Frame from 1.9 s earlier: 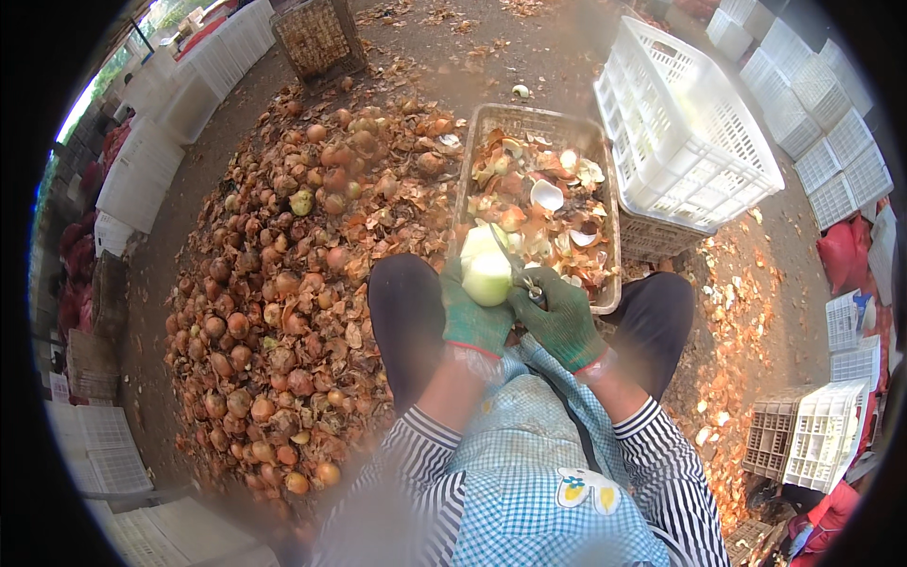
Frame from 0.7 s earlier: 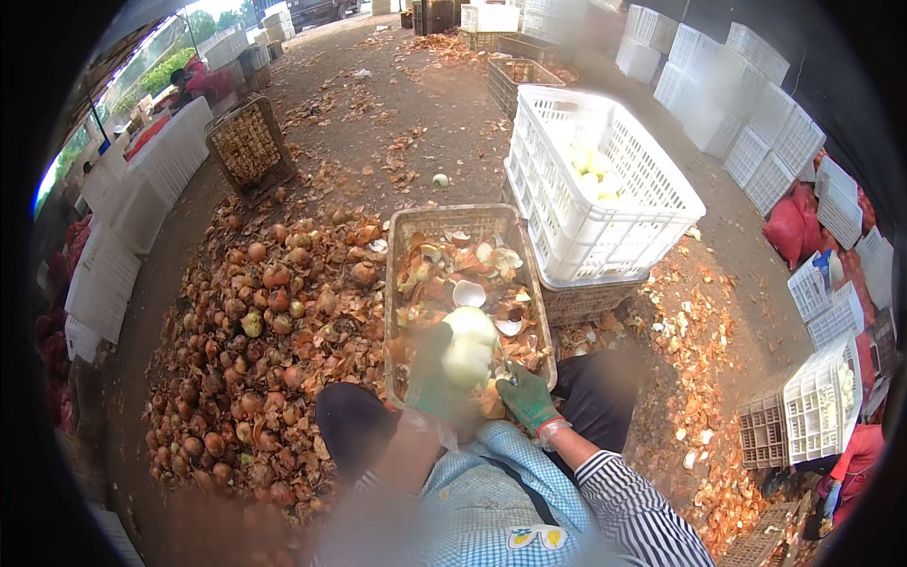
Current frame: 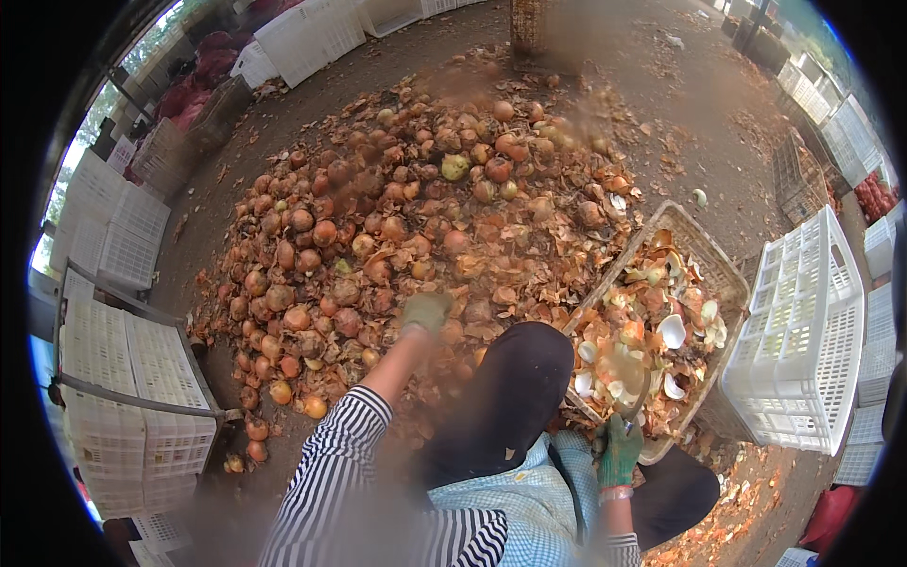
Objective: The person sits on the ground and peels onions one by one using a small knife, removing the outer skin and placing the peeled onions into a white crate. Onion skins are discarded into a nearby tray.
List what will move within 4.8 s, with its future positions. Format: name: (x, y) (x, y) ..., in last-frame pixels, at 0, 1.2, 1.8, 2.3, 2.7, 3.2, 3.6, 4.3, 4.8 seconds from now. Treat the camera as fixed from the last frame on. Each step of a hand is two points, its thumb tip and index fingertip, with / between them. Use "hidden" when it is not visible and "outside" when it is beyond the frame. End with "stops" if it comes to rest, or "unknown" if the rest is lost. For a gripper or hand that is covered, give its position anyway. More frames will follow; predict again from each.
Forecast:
small curved knife: (638, 401) (618, 372) (607, 343) (594, 415) (606, 402) (603, 408) (597, 429) (592, 474) (601, 457)
large round onion: hidden (487, 222) (556, 300) (554, 380) (581, 365) (584, 371) (569, 406) (573, 430) (574, 442)
left hand: (452, 301)/(445, 303) (479, 223)/(488, 209) (552, 312)/(563, 251) (545, 365)/(570, 346) (576, 358)/(597, 335) (582, 369)/(593, 328) (575, 400)/(593, 376) (569, 369)/(611, 403) (582, 401)/(608, 413)
right hand: (615, 417)/(616, 412) (587, 388)/(592, 381) (581, 378)/(603, 332) (606, 436)/(613, 399) (596, 427)/(602, 402) (572, 437)/(574, 440) (623, 455)/(630, 444) (601, 498)/(611, 473) (579, 483)/(583, 467)

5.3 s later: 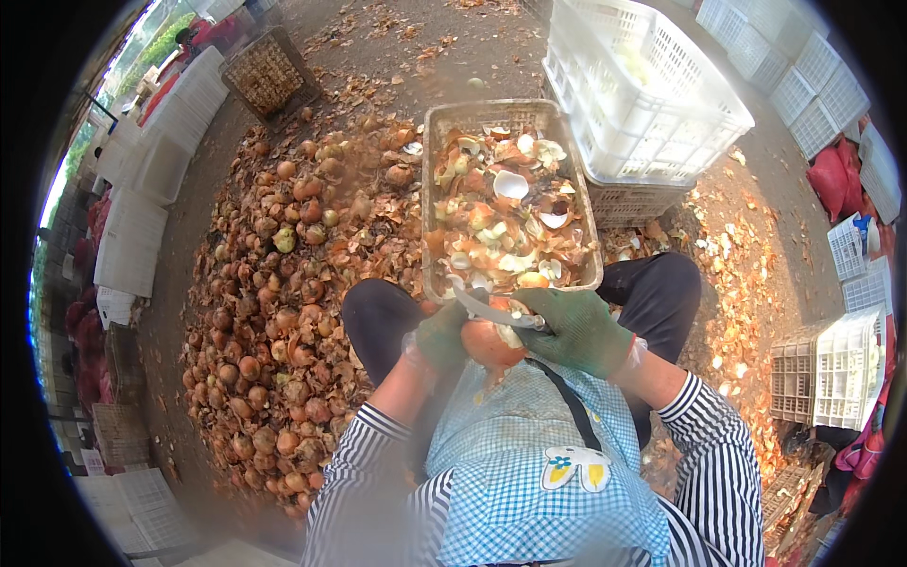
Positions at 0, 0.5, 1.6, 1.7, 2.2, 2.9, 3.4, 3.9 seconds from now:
small curved knife: (496, 313) (560, 210) (519, 281) (521, 267) (519, 242) (526, 278) (519, 282) (515, 317)
large round onion: (495, 336) (487, 319) (467, 242) (474, 251) (460, 277) (480, 283) (493, 288) (473, 296)
left hand: (469, 290)/(492, 285) (478, 317)/(490, 280) (453, 235)/(456, 225) (464, 244)/(459, 231) (436, 270)/(454, 251) (455, 261)/(491, 246) (461, 288)/(484, 268) (470, 277)/(486, 271)
right hand: (518, 326)/(521, 297) (549, 248)/(531, 273) (525, 294)/(525, 261) (519, 292)/(521, 260) (519, 276)/(503, 267) (529, 315)/(519, 324) (520, 326)/(518, 297) (518, 336)/(525, 287)

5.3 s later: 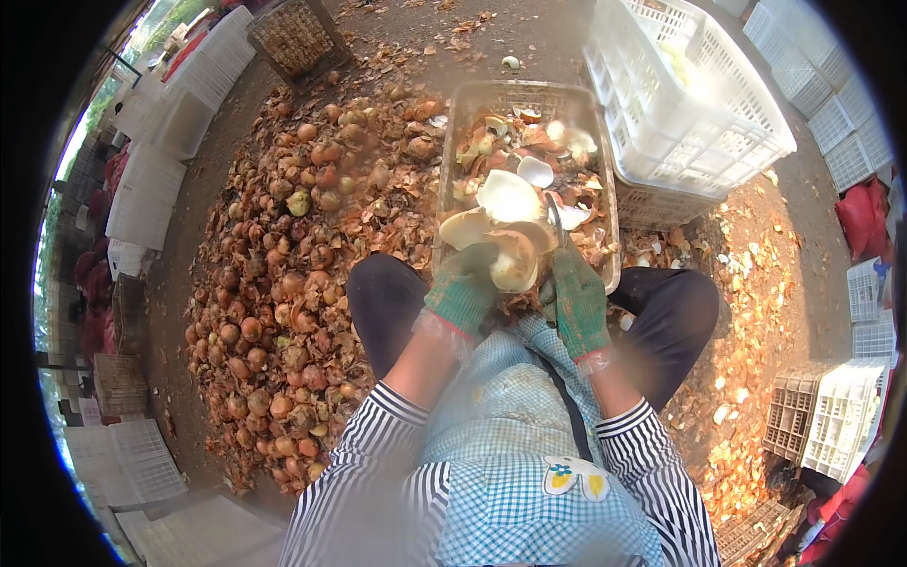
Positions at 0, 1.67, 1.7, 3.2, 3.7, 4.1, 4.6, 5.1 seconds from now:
small curved knife: (557, 227) (522, 250) (524, 250) (567, 237) (538, 260) (566, 220) (546, 281) (519, 282)
large round onion: (507, 258) (504, 282) (504, 281) (505, 290) (497, 285) (529, 252) (506, 263) (500, 276)
left hand: (497, 251)/(496, 231) (503, 276)/(509, 253) (497, 277)/(503, 253) (493, 271)/(507, 242) (491, 265)/(505, 232) (524, 229)/(506, 196) (511, 265)/(514, 228) (514, 291)/(499, 255)
right hand: (559, 254)/(553, 242) (531, 284)/(522, 281) (532, 277)/(525, 274) (561, 268)/(568, 245) (538, 291)/(546, 252) (558, 251)/(532, 263) (528, 307)/(549, 242) (518, 311)/(529, 247)

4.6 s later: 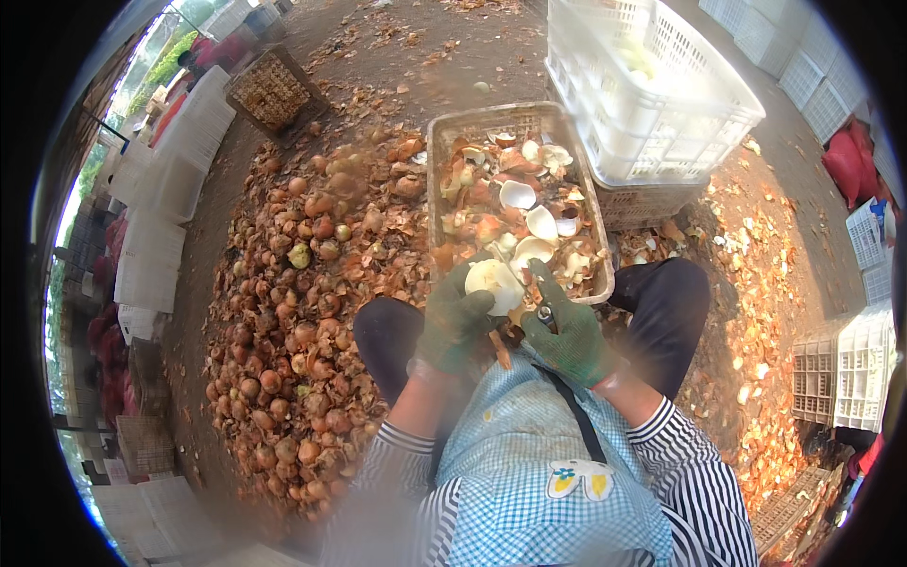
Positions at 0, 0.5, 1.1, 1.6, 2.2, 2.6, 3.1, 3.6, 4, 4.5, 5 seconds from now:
small curved knife: (537, 298) (514, 303) (555, 228) (526, 266) (563, 259) (568, 277) (498, 236) (497, 269) (526, 273) (445, 257) (419, 156)
large round onion: (493, 288) (494, 300) (526, 264) (506, 288) (574, 109) hidden hidden hidden hidden hidden hidden
round onion: hidden hidden hidden hidden hidden hidden (328, 304) (328, 304) (328, 291) (327, 266) (374, 219)
left hand: (495, 289)/(498, 254) (508, 313)/(490, 280) (521, 287)/(512, 225) (519, 300)/(510, 258) (524, 85)/(562, 102) (330, 232)/(347, 240) (404, 430)/(404, 435) (337, 308)/(331, 312) (343, 301)/(325, 303) (336, 277)/(323, 260) (353, 273)/(350, 243)
right hand: (524, 325)/(534, 261) (517, 330)/(518, 268) (554, 268)/(528, 279) (540, 302)/(530, 274) (546, 279)/(548, 285) (556, 309)/(561, 318) (494, 266)/(502, 270) (490, 299)/(496, 296) (518, 312)/(526, 320) (438, 284)/(439, 297) (412, 207)/(416, 219)

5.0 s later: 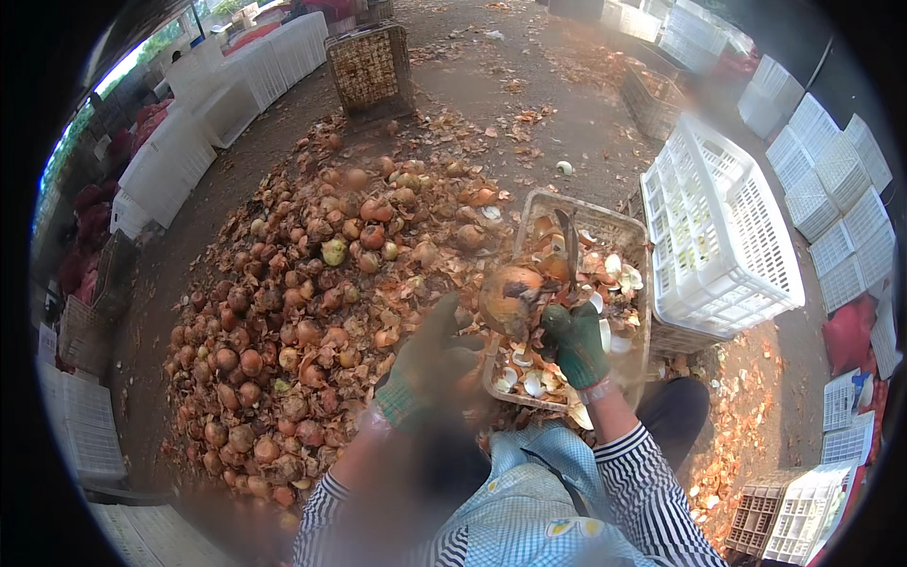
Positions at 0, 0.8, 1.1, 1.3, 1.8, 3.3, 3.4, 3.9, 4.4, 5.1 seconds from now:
small curved knife: (570, 255) (561, 423) (553, 423) (558, 426) (565, 422) (564, 405) (548, 399) (564, 367) (590, 357) (555, 349)
round onion: (512, 299) (505, 395) (502, 412) (508, 435) (511, 375) (532, 386) (532, 387) (540, 380) (546, 394) (543, 390)
left hand: (480, 351)/(455, 299) (497, 409)/(501, 353) (496, 417)/(501, 381) (472, 409)/(509, 391) (472, 372)/(510, 358) (541, 397)/(520, 362) (548, 397)/(515, 363) (552, 385)/(525, 355) (538, 400)/(540, 368) (553, 400)/(525, 358)
right hand: (546, 301)/(536, 310) (575, 444)/(567, 421) (571, 441)/(563, 424) (580, 427)/(565, 410) (541, 437)/(539, 447) (577, 428)/(601, 370) (562, 427)/(580, 373) (581, 389)/(561, 383) (583, 365)/(582, 361) (569, 374)/(560, 365)

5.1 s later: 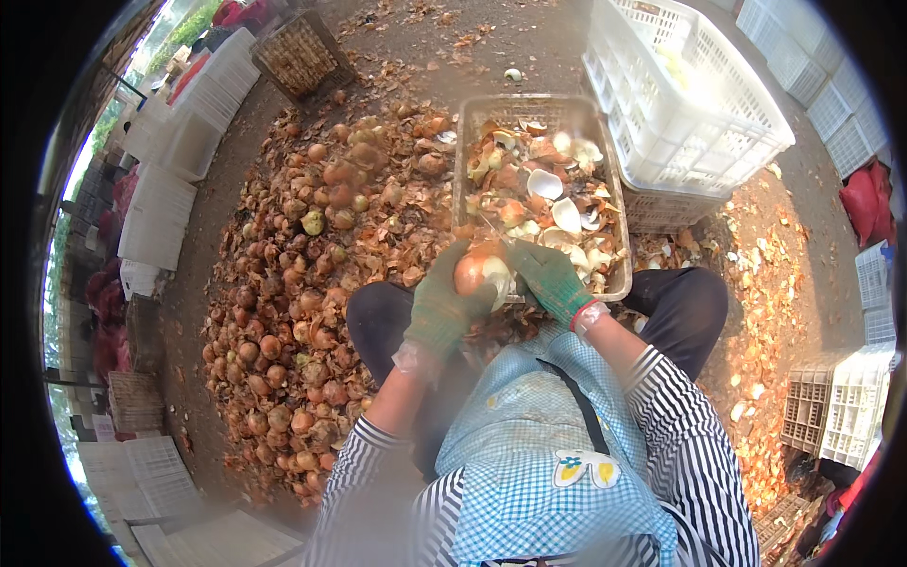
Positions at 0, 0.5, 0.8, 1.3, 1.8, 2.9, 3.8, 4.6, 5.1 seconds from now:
small curved knife: (497, 234) (516, 278) (509, 249) (495, 281) (505, 264) (490, 267) (579, 232) (555, 219) (525, 276)
round onion: (483, 275) (459, 266) (487, 295) (484, 296) (491, 280) (487, 266) (500, 307) (488, 290) (506, 302)
left hand: (495, 283)/(463, 248) (466, 279)/(469, 252) (473, 305)/(483, 288) (493, 291)/(490, 282) (487, 280)/(498, 262) (455, 251)/(481, 244) (462, 268)/(510, 262) (440, 264)/(490, 258) (471, 271)/(496, 268)
right hand: (517, 255)/(513, 251) (535, 305)/(527, 280) (523, 281)/(512, 269) (510, 305)/(520, 253) (522, 284)/(518, 244) (520, 286)/(495, 309) (543, 287)/(544, 297) (549, 262)/(557, 215) (529, 288)/(522, 269)

